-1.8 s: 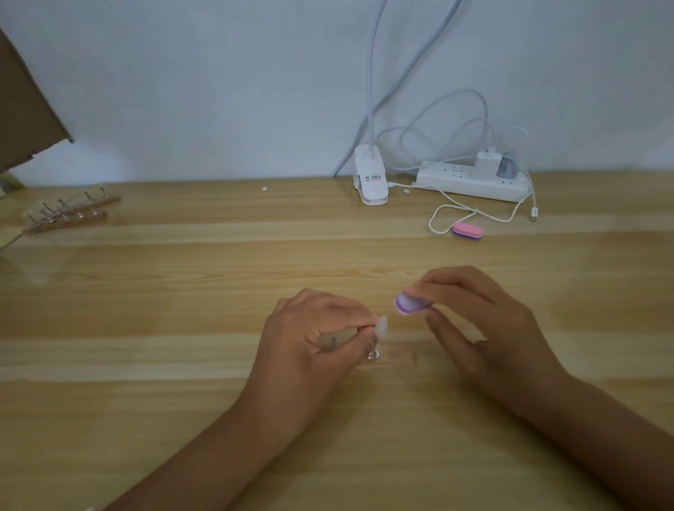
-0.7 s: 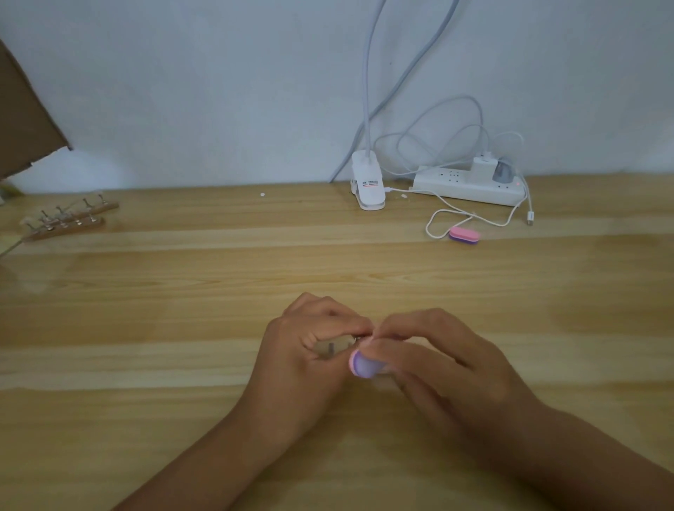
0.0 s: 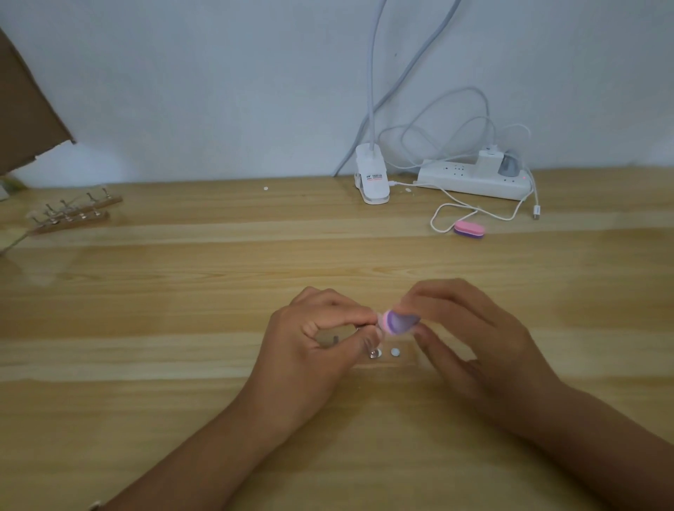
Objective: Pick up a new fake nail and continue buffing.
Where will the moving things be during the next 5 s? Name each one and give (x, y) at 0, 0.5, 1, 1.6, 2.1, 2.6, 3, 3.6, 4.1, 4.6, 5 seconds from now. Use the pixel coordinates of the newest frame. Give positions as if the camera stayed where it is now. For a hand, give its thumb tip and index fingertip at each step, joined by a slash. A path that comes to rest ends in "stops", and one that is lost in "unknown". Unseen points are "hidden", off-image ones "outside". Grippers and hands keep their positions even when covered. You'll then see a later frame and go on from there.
pink and purple nail buffer: (399, 321) (393, 327) (400, 321) (396, 333) (395, 338) (411, 319) (422, 297) (440, 328) (446, 333) stops
translucent fake nail: (380, 322) hidden hidden hidden hidden (388, 331) (388, 388) (388, 388) (383, 402) (407, 330) (391, 327)
small metal nail peg: hidden hidden hidden hidden hidden (381, 331) (388, 328) (367, 310) (372, 317) (386, 328) (388, 332)
left hand: (385, 330)/(390, 329) (393, 333)/(394, 325) (390, 333)/(392, 326) (386, 335)/(391, 316) (390, 336)/(396, 322) (392, 331)/(391, 335) (388, 333)/(392, 331) (367, 318)/(370, 313) (372, 325)/(375, 317) (390, 335)/(391, 323) (398, 338)/(401, 328)
right hand: (421, 321)/(397, 305) (415, 323)/(395, 305) (420, 320)/(400, 304) (416, 326)/(398, 313) (415, 329)/(395, 316) (426, 318)/(407, 308) (438, 302)/(423, 288) (424, 327)/(418, 319) (397, 409)/(395, 412) (404, 342)/(404, 330) (395, 342)/(387, 328)

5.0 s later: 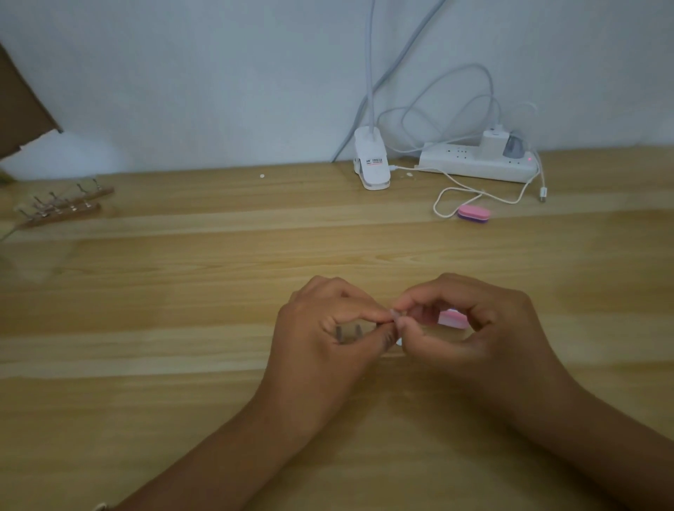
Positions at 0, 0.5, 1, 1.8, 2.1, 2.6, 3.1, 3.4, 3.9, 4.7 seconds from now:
translucent fake nail: (396, 315) (393, 311) (400, 325) (406, 320) (407, 321) (402, 327) (399, 331) (399, 328) (400, 321) (596, 234)
small metal nail peg: (393, 320) hidden hidden hidden hidden (403, 340) (402, 339) (401, 337) (400, 336) (592, 246)
clear nail stand with metal pegs: (358, 336) (358, 336) (358, 336) (358, 336) (358, 336) (358, 336) (358, 336) (358, 336) (357, 333) (572, 227)
left hand: (404, 326)/(407, 316) (401, 326)/(399, 309) (413, 331)/(412, 319) (410, 329)/(412, 318) (417, 329)/(415, 316) (411, 333)/(405, 326) (412, 337)/(402, 331) (407, 333)/(399, 327) (342, 376)/(347, 321) (519, 264)/(519, 252)
right hand: (400, 330)/(392, 316) (404, 329)/(402, 316) (412, 314)/(419, 323) (420, 319)/(416, 314) (418, 320)/(416, 316) (413, 339)/(413, 330) (408, 338)/(408, 331) (408, 335)/(410, 337) (414, 332)/(401, 287) (572, 280)/(578, 253)

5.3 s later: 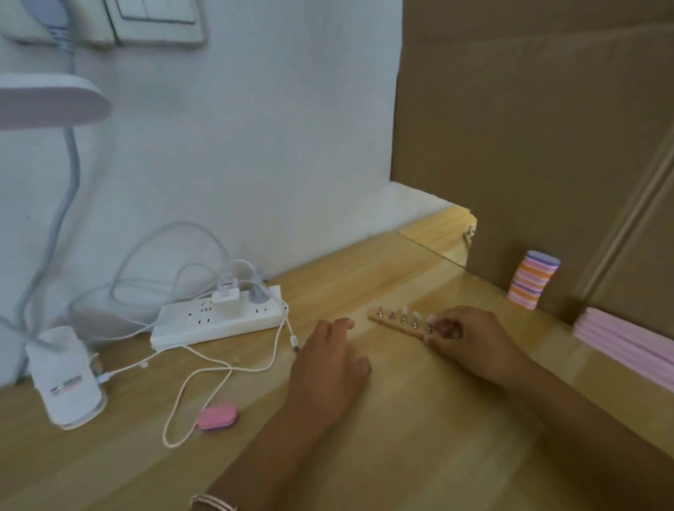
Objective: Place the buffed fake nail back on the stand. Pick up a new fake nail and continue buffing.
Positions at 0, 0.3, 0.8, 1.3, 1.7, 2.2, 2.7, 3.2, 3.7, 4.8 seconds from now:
clear nail stand with metal pegs: (402, 325) (427, 259) (437, 249) (448, 239) (445, 243) hidden hidden hidden hidden hidden
left hand: (367, 352)/(358, 315) (408, 324)/(402, 309) (410, 319)/(408, 305) (410, 312)/(401, 302) (384, 369)/(394, 346) unknown
right hand: (425, 339)/(426, 327) (429, 274)/(441, 282) (427, 260)/(437, 275) (426, 251)/(446, 253) (418, 267)/(437, 264) unknown

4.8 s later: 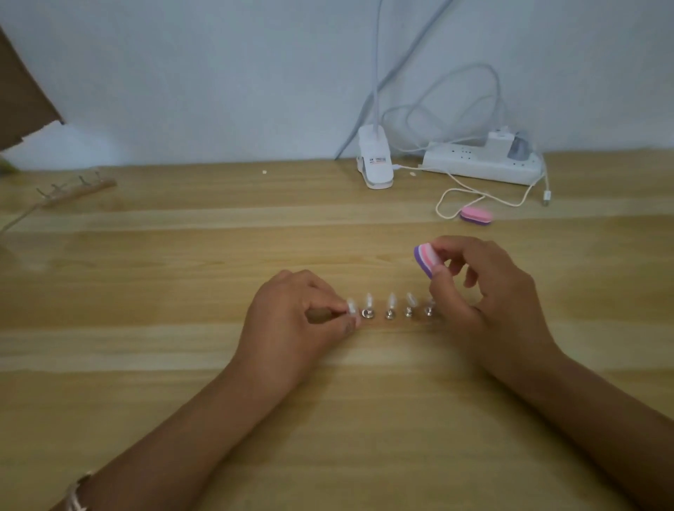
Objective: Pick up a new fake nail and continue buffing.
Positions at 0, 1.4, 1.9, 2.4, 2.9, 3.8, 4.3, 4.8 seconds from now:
pink and purple nail buffer: (429, 260) (371, 335) (373, 339) (365, 351) (403, 291) (370, 339) (410, 285) (397, 300)
translucent fake nail on metal peg: (352, 307) hidden hidden hidden (376, 316) stops
left hand: (359, 319)/(357, 312) (382, 326)/(393, 338) (385, 331)/(392, 351) (372, 332)/(400, 337) (371, 321)/(386, 335) (377, 322)/(393, 332) (380, 318)/(389, 338) (378, 315)/(390, 345)
right hand: (434, 265)/(421, 253) (401, 318)/(370, 299) (403, 314)/(374, 295) (391, 325)/(361, 314) (425, 287)/(406, 267) (398, 318)/(375, 298) (431, 278)/(414, 262) (414, 303)/(393, 278)

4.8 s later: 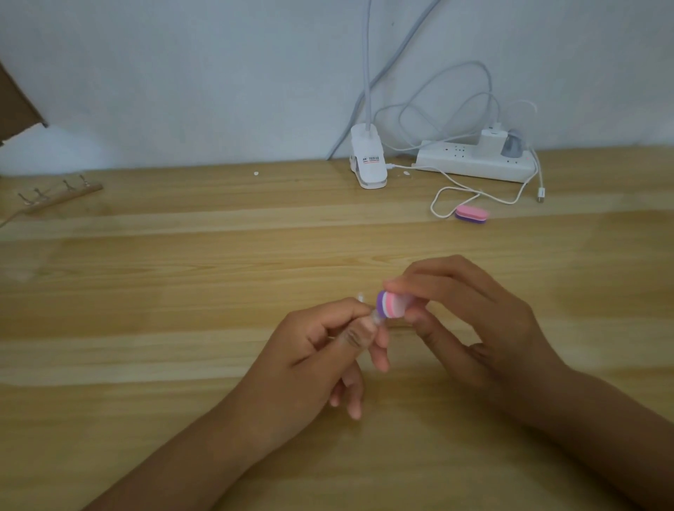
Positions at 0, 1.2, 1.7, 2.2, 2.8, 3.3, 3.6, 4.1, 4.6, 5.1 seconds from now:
pink and purple nail buffer: (394, 303) (377, 324) (395, 303) (383, 320) (380, 323) (359, 354) (358, 353) (383, 320) (367, 349) (383, 320)
translucent fake nail on metal peg: (376, 316) hidden (369, 321) (368, 330) hidden hidden hidden hidden hidden hidden
left hand: (375, 319)/(388, 350) (368, 323)/(366, 358) (367, 324)/(359, 360) (382, 333)/(388, 351) (379, 338)/(386, 343) (376, 345)/(382, 351) (380, 344)/(383, 346) (381, 330)/(387, 331) (375, 341)/(390, 346) (381, 335)/(390, 342)
right hand: (412, 306)/(390, 280) (403, 314)/(376, 292) (415, 298)/(395, 277) (405, 314)/(382, 291) (407, 318)/(374, 296) (394, 334)/(353, 320) (390, 333)/(353, 317) (407, 309)/(381, 290) (396, 326)/(366, 315) (405, 308)/(383, 291)

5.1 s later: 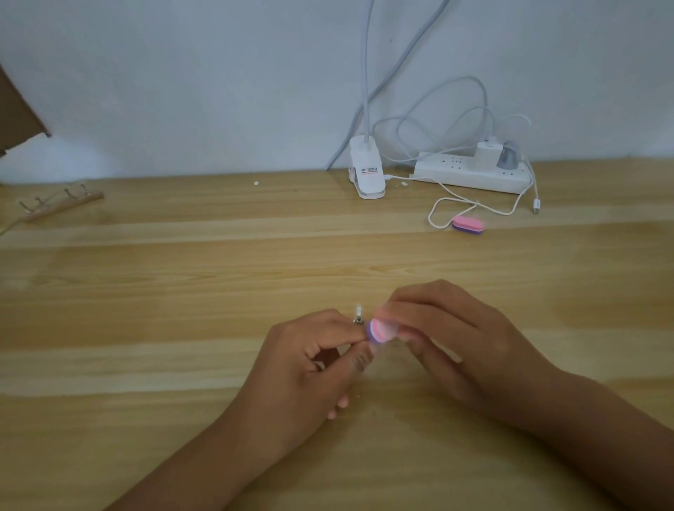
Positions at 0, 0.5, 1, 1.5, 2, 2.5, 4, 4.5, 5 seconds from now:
pink and purple nail buffer: (382, 330) (383, 339) (390, 327) (379, 346) (399, 303) (383, 319) (401, 292) (373, 338) (394, 311)
translucent fake nail on metal peg: hidden hidden (371, 329) (366, 324) (372, 326) (364, 322) (366, 323) (363, 320) (360, 317)
left hand: (380, 345)/(390, 352) (378, 343)/(389, 351) (370, 338)/(385, 337) (372, 340)/(386, 346) (371, 331)/(384, 354) (372, 329)/(381, 350) (363, 326)/(377, 363) (371, 334)/(361, 373) (357, 319)/(356, 359)
right hand: (404, 318)/(382, 301) (407, 323)/(375, 315) (420, 308)/(387, 301) (410, 324)/(373, 320) (419, 298)/(400, 280) (403, 317)/(384, 297) (416, 297)/(403, 282) (400, 325)/(376, 311) (414, 307)/(394, 287)

